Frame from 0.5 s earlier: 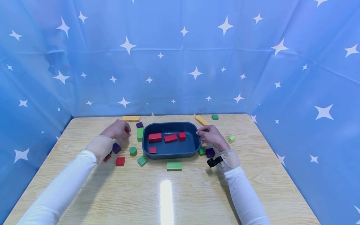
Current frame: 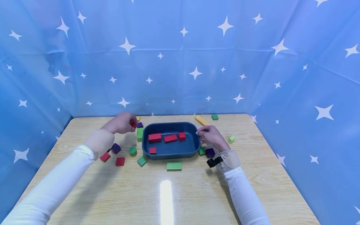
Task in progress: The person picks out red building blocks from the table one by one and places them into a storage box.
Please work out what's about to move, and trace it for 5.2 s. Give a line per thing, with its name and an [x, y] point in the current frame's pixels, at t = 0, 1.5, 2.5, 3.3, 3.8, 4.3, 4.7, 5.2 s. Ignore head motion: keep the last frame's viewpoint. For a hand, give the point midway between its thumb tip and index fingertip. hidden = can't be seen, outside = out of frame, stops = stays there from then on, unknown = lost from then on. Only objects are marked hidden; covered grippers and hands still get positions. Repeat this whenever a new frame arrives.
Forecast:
red cube block: [133, 125] [162, 141] [164, 147] [161, 148] stops
left hand: [139, 128] [168, 145] [168, 150] [173, 137] [154, 127] [130, 135] [116, 145] [112, 154]

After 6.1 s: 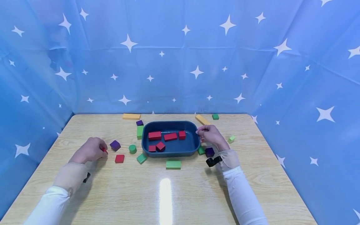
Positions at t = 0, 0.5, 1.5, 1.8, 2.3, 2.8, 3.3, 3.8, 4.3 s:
flat red square block: [105, 151] [104, 144] [122, 135] [129, 132] [144, 127] [161, 129] [172, 135] [175, 140] [174, 144]
left hand: [110, 153] [110, 145] [130, 136] [137, 135] [151, 130] [168, 132] [178, 139] [181, 144] [180, 147]

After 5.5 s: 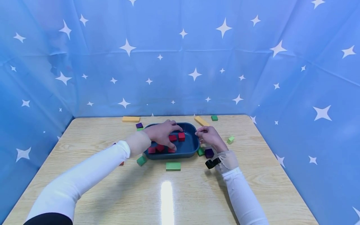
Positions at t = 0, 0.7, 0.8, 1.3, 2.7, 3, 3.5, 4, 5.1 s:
flat red square block: [121, 164] [121, 164] [121, 164] [121, 164] [120, 159] [119, 157] [122, 148] [141, 137] [182, 138]
left hand: [184, 140] [162, 127] [156, 129] [139, 141] [127, 163] [127, 160] [130, 150] [149, 140] [188, 143]

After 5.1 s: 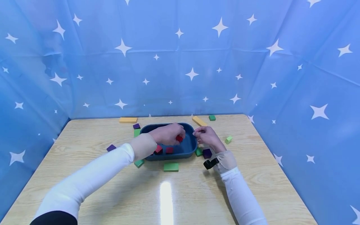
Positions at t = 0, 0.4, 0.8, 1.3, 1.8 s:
flat red square block: [179, 139] [183, 143] [184, 147] [185, 149] hidden
left hand: [186, 143] [189, 148] [189, 151] [188, 152] unknown

